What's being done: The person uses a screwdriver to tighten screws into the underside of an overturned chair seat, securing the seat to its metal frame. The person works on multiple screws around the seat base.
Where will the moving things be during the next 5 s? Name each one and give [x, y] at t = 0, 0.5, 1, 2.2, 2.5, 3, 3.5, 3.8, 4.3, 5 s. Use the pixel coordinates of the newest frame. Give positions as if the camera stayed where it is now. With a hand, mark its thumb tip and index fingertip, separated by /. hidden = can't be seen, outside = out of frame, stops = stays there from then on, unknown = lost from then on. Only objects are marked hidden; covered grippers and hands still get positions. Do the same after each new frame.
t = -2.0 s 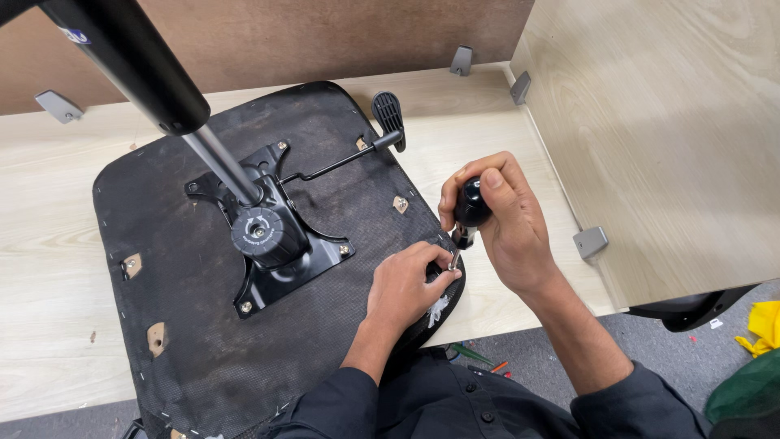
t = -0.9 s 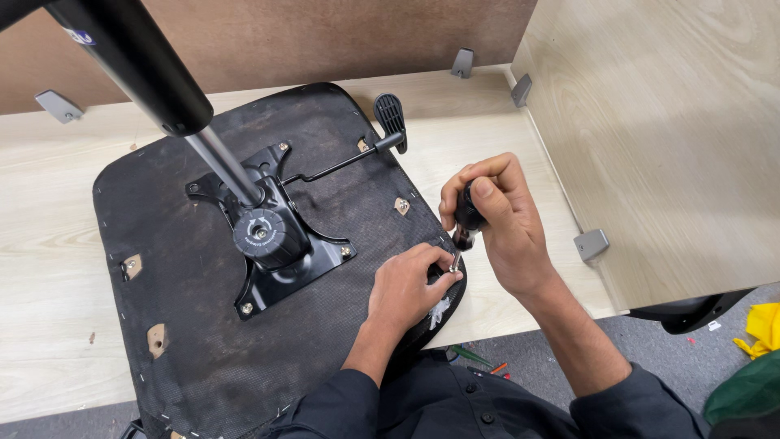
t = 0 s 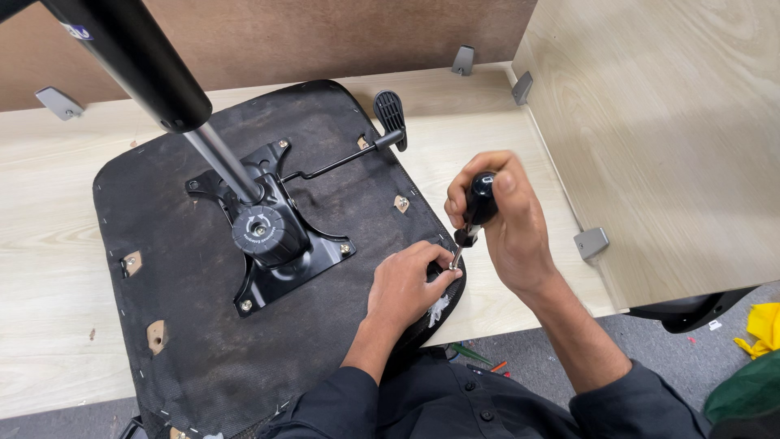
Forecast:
black-handled screwdriver: [473, 222] [473, 221] [467, 222] [466, 224] [465, 225] [461, 224] [468, 225] [501, 205] [463, 165] [431, 151]
small metal screw: [452, 268] [452, 266] [451, 268] [451, 269] [451, 266] [450, 269] [449, 272] [431, 246] [398, 216] [403, 206]
left hand: [458, 274]/[446, 267] [458, 273]/[446, 266] [459, 275]/[447, 267] [457, 271]/[447, 268] [459, 272]/[445, 266] [458, 276]/[447, 266] [458, 276]/[446, 268] [441, 251]/[432, 245] [390, 218]/[393, 218] [412, 208]/[405, 202]
right hand: [505, 173]/[472, 177] [504, 168]/[465, 183] [502, 171]/[455, 192] [486, 184]/[471, 181] [501, 175]/[450, 190] [494, 173]/[446, 190] [511, 171]/[460, 189] [555, 161]/[532, 163] [490, 117]/[497, 108] [440, 109]/[445, 97]

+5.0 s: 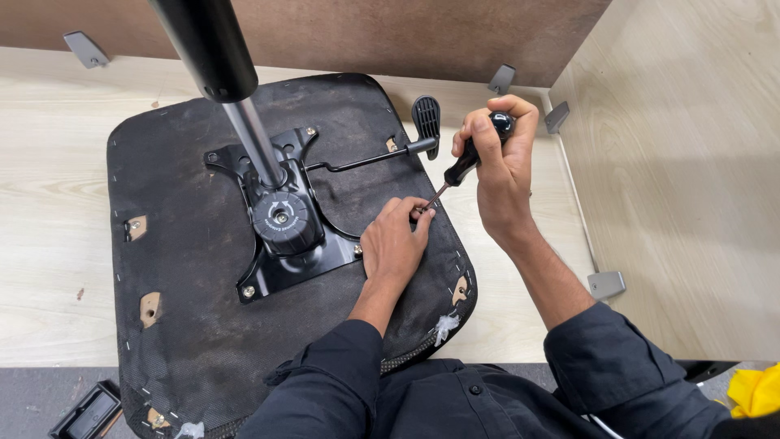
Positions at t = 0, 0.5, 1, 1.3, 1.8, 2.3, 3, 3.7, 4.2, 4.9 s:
black-handled screwdriver: [466, 161] [457, 164] [456, 163] [450, 161] [447, 163] [452, 166] [451, 167] [447, 163] [453, 163] [454, 164]
small metal screw: [422, 211] [428, 209] [432, 205] [431, 202] stops
right hand: [484, 121]/[489, 110] [486, 121]/[464, 110] [486, 110]/[460, 117] [474, 105]/[460, 112] [468, 105]/[462, 113] [485, 110]/[464, 116] [475, 110]/[470, 119] [480, 114]/[443, 121] [490, 110]/[459, 117] [489, 111]/[455, 119]

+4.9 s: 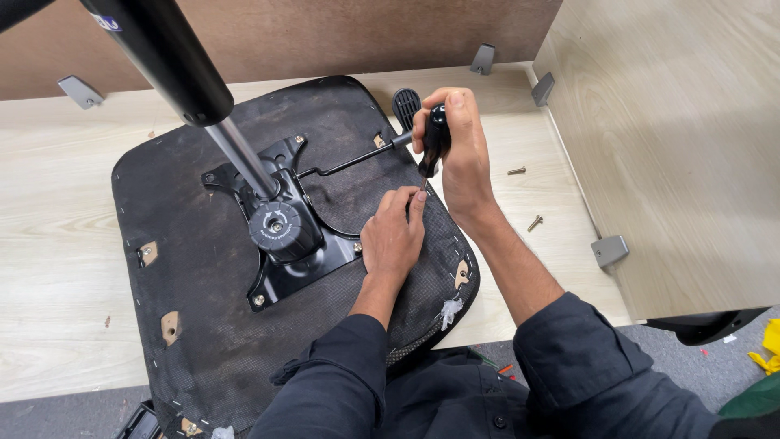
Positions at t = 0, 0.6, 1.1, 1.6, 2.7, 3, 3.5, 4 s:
right hand: [458, 97]/[427, 109] [452, 96]/[443, 104] [458, 94]/[428, 111] [453, 95]/[421, 113] [457, 94]/[427, 108] [452, 93]/[425, 110] [449, 92]/[442, 102] [445, 94]/[438, 107]

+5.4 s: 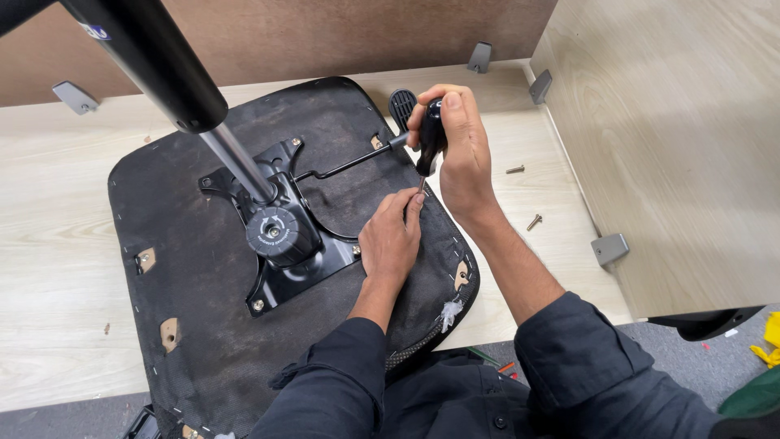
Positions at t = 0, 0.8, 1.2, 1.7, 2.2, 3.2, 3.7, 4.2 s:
right hand: [457, 99]/[425, 108] [445, 95]/[440, 98] [455, 94]/[420, 111] [447, 97]/[414, 117] [449, 94]/[421, 115] [441, 97]/[429, 105] [446, 95]/[432, 106] [445, 97]/[440, 105]

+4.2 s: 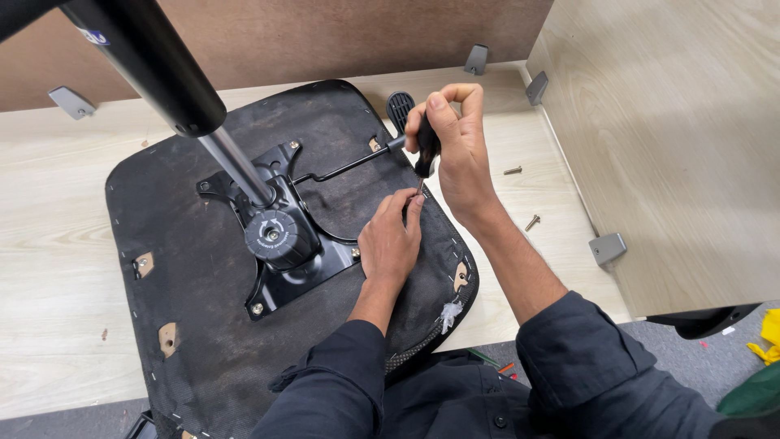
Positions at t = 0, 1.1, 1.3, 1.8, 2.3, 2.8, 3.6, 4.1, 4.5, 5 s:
right hand: [440, 97]/[435, 105] [439, 103]/[435, 106] [449, 98]/[421, 110] [441, 101]/[433, 108] [443, 101]/[438, 106] [436, 99]/[428, 109] [447, 96]/[418, 114] [442, 96]/[427, 108] [430, 102]/[429, 106] [449, 94]/[418, 116]

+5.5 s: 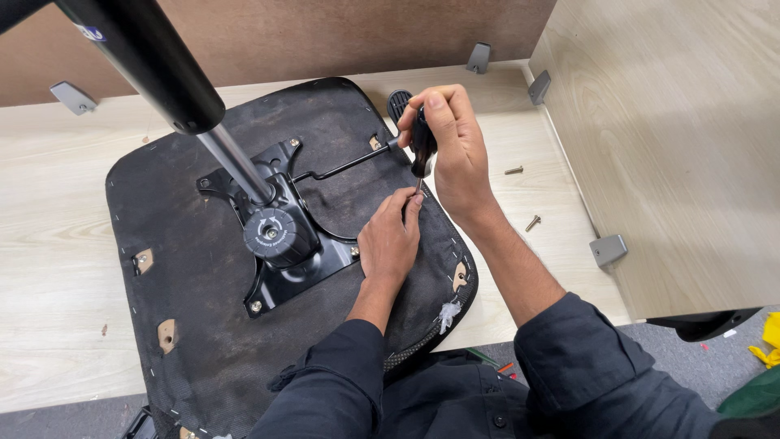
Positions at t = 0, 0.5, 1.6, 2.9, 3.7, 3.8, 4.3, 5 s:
right hand: [437, 100]/[416, 111] [450, 96]/[434, 103] [444, 96]/[442, 102] [441, 98]/[435, 99] [445, 105]/[414, 119] [449, 103]/[421, 116] [450, 101]/[414, 115] [435, 103]/[432, 105]

